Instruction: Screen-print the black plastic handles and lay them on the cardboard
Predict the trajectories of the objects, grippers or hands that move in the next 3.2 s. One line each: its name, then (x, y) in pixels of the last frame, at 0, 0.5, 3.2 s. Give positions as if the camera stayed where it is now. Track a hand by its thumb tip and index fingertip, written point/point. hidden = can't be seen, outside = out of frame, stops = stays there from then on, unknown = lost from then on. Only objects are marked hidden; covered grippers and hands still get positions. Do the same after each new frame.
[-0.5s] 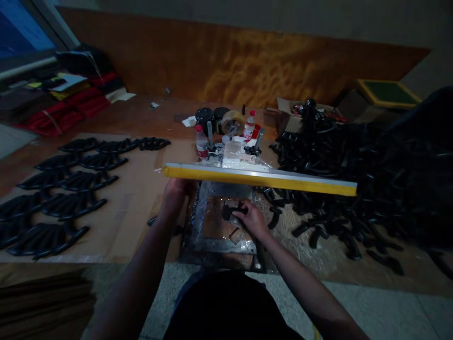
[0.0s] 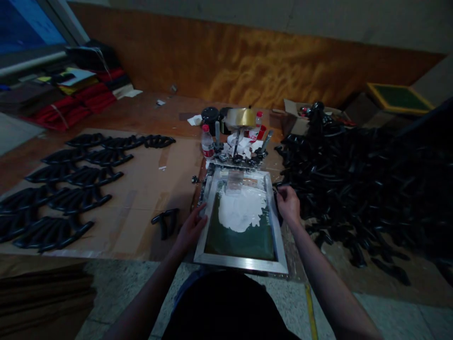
ink-covered squeegee: (235, 182) (232, 216) (242, 154)
left hand: (206, 216)/(205, 206) (210, 219)/(207, 209) (201, 207)/(205, 203)
right hand: (275, 190)/(274, 189) (238, 217)/(234, 218) (277, 195)/(270, 189)

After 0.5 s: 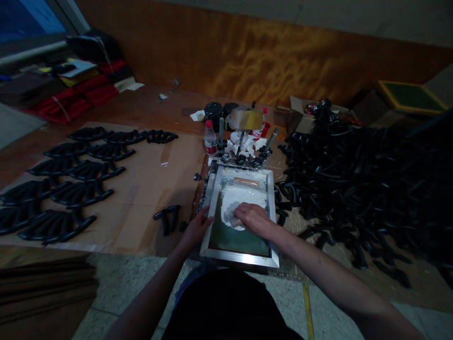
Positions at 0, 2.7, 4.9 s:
aluminium screen-printing frame with yellow edge: (241, 215) (246, 218) (269, 176)
ink-covered squeegee: (234, 214) (248, 152) (248, 152)
left hand: (212, 217)/(209, 207) (204, 205)/(208, 200) unknown
right hand: (241, 216)/(237, 217) (280, 195)/(274, 188) (274, 214)/(280, 211)

